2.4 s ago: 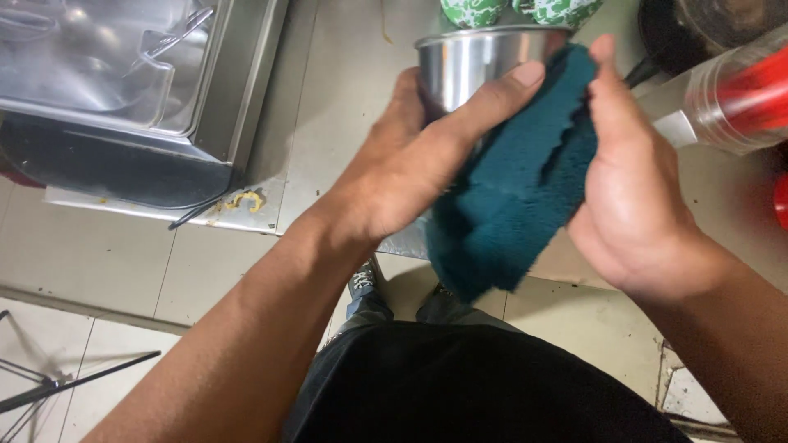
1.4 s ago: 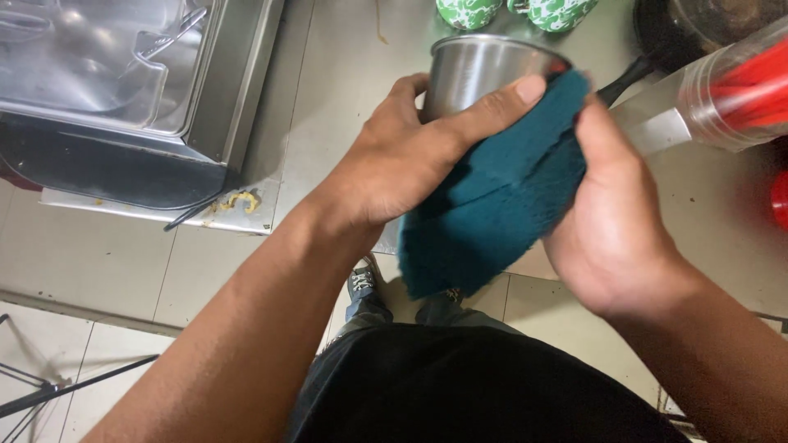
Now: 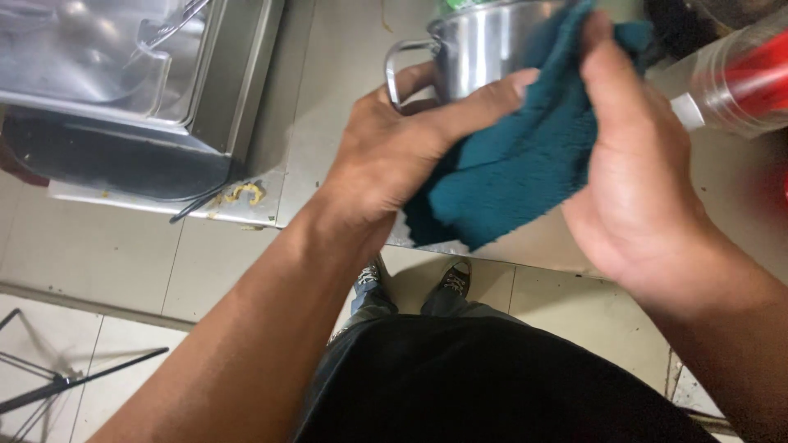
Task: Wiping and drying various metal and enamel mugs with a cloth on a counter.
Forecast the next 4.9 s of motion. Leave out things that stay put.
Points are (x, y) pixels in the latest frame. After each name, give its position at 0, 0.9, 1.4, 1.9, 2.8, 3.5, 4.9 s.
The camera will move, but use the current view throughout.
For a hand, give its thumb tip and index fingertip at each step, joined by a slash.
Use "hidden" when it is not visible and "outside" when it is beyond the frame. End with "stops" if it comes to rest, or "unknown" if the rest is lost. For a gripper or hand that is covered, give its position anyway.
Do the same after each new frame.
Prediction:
stainless steel mug: (495, 55) (531, 42) (549, 42) (546, 45) (449, 77) (468, 111) (502, 131)
teal cloth: (517, 154) (517, 165) (530, 186) (524, 195) (560, 178) (538, 176) (526, 233)
left hand: (509, 102)/(454, 84) (542, 107)/(490, 12) (554, 117)/outside (557, 154)/outside (469, 103)/(422, 82) (494, 122)/(445, 112) (522, 142)/(464, 143)
right hand: (609, 36)/(548, 40) (596, 70)/(536, 95) (610, 84)/(561, 97) (595, 74)/(516, 71) (636, 89)/(546, 114) (603, 70)/(543, 69) (597, 78)/(522, 101)

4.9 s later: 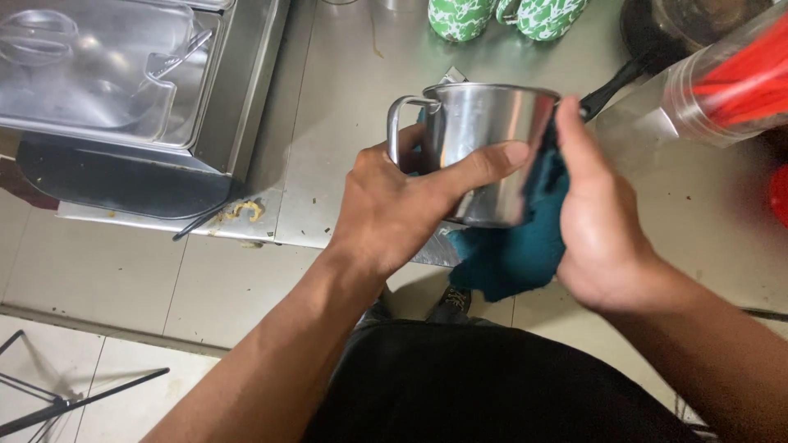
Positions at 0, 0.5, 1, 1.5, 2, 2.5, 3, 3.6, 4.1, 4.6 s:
stainless steel mug: (488, 153) (452, 129) (451, 121) (487, 114) (480, 126) (439, 111) (459, 127) (487, 139) (463, 140) (477, 102)
teal cloth: (517, 246) (503, 218) (508, 205) (519, 233) (527, 222) (518, 212) (503, 222) (515, 245) (519, 206) (524, 194)
left hand: (504, 162)/(454, 164) (465, 136)/(424, 141) (473, 135)/(427, 144) (483, 131)/(461, 133) (497, 132)/(460, 131) (461, 115)/(422, 125) (485, 143)/(440, 130) (500, 143)/(454, 138) (492, 148)/(461, 140) (514, 113)/(463, 119)
right hand: (570, 101)/(506, 124) (511, 127)/(488, 109) (536, 119)/(499, 131) (571, 97)/(502, 100) (575, 77)/(533, 73) (569, 96)/(511, 105) (575, 93)/(512, 115) (598, 86)/(511, 100) (513, 137)/(524, 102) (561, 110)/(543, 91)

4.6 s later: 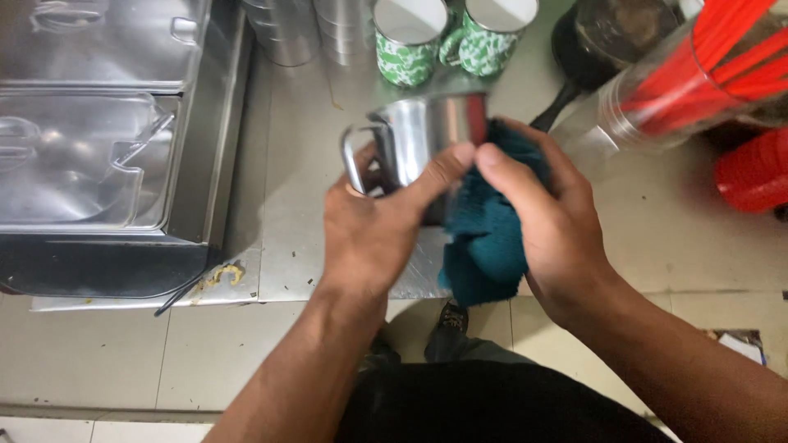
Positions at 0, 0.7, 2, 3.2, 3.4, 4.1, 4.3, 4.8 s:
stainless steel mug: (431, 150) (449, 143) (453, 135) (430, 166) (408, 160) (411, 167) (427, 168) (433, 171)
teal cloth: (490, 228) (470, 236) (472, 225) (446, 244) (437, 224) (438, 229) (443, 255) (451, 254)
left hand: (464, 161)/(423, 163) (468, 160)/(447, 150) (491, 144)/(450, 120) (444, 178)/(428, 169) (433, 167)/(406, 166) (436, 172)/(402, 186) (433, 175)/(415, 203) (444, 181)/(418, 201)
right hand: (507, 150)/(491, 131) (544, 120)/(483, 148) (569, 66)/(470, 106) (520, 126)/(449, 155) (500, 139)/(449, 141) (478, 154)/(446, 130) (508, 127)/(457, 138) (505, 135)/(452, 156)

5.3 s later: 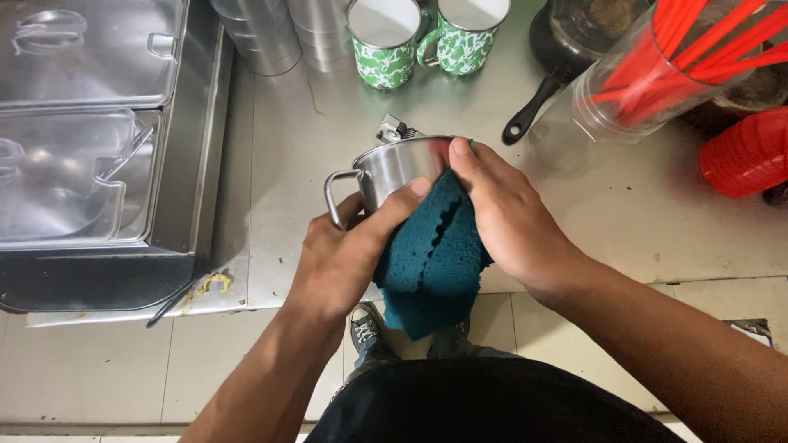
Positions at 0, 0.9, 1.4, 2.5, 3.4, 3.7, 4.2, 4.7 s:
stainless steel mug: (404, 182) (397, 163) (394, 160) (424, 179) (400, 153) (409, 144) (405, 156) (400, 156)
teal cloth: (431, 252) (428, 252) (428, 248) (447, 255) (432, 230) (432, 228) (433, 236) (432, 235)
left hand: (414, 192)/(394, 213) (398, 180)/(400, 185) (402, 173)/(397, 184) (431, 191)/(405, 192) (394, 156)/(409, 180) (402, 144)/(418, 166) (401, 158)/(399, 178) (396, 158)/(393, 177)
right hand: (461, 141)/(428, 157) (472, 111)/(421, 161) (467, 127)/(422, 148) (503, 125)/(449, 176) (442, 155)/(426, 141) (451, 161)/(430, 150) (443, 180)/(460, 141) (438, 178)/(440, 142)

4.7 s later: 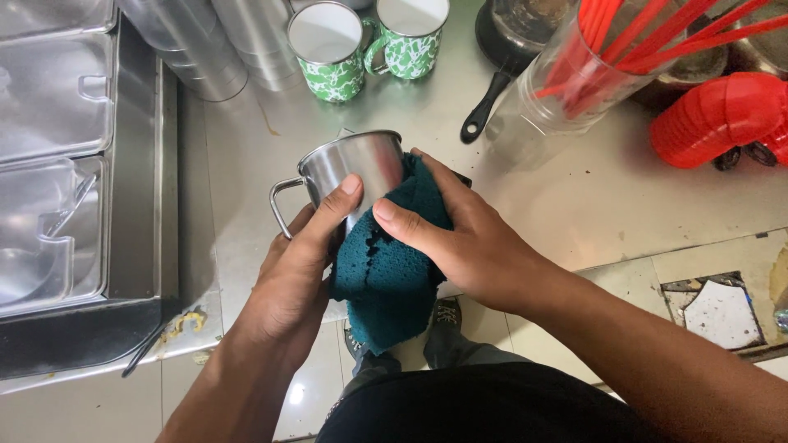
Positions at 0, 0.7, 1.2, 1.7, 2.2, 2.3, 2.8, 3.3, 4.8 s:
stainless steel mug: (352, 178) (367, 182) (354, 174) (337, 183) (350, 186) (344, 189) (325, 195) (325, 201) (270, 236)
teal cloth: (390, 258) (400, 263) (405, 260) (390, 250) (413, 269) (409, 265) (408, 260) (367, 286) (380, 242)
left hand: (341, 186)/(352, 198) (366, 188)/(367, 201) (359, 184)/(364, 197) (345, 188)/(358, 198) (369, 191)/(376, 194) (367, 190)/(373, 194) (338, 202)/(366, 217) (347, 225)/(349, 238) (286, 230)/(272, 231)
right hand: (383, 204)/(390, 159) (403, 182)/(389, 176) (414, 147)/(392, 164) (387, 168)/(383, 146) (432, 137)/(394, 164) (446, 137)/(390, 168) (442, 124)/(385, 191) (392, 156)/(370, 169) (395, 159)/(388, 172)

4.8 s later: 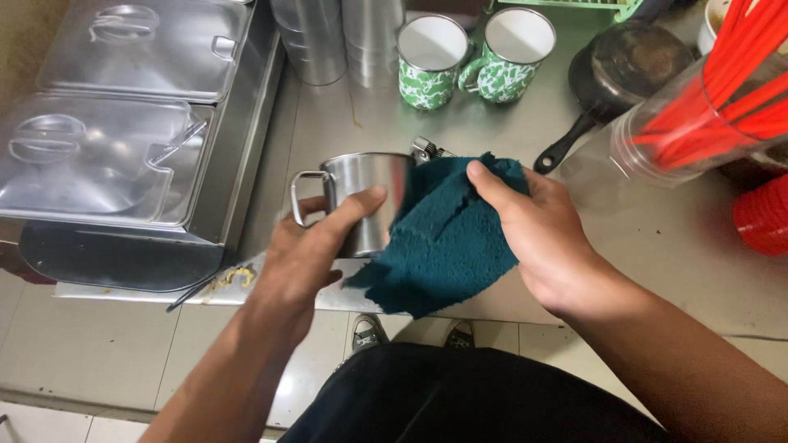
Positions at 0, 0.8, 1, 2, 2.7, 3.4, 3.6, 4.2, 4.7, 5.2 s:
stainless steel mug: (367, 201) (309, 128) (313, 116) (292, 91) stops
teal cloth: (443, 236) (473, 219) (482, 213) (500, 206) (502, 188) (457, 216) (490, 255) (497, 308) (511, 307) (512, 279)
green and white enamel mug: (431, 63) (431, 63) (431, 63) (431, 63) (350, 99) (399, 212) (427, 234) (428, 260) (434, 270) (429, 260)
left hand: (369, 201)/(339, 204) (325, 142)/(267, 95) (333, 136)/(294, 74) (429, 128)/(413, 75) (390, 115)/(317, 40) (429, 278)/(433, 164) (441, 307)/(436, 179) (446, 330)/(427, 203) (468, 313)/(431, 230) (458, 294)/(420, 213)
right hand: (480, 164)/(466, 176) (523, 153)/(497, 181) (536, 150)/(514, 176) (562, 145)/(532, 173) (567, 126)/(513, 150) (464, 228)/(426, 204) (471, 239)/(440, 232) (461, 248)/(429, 260) (479, 233)/(454, 273) (486, 219)/(448, 213)

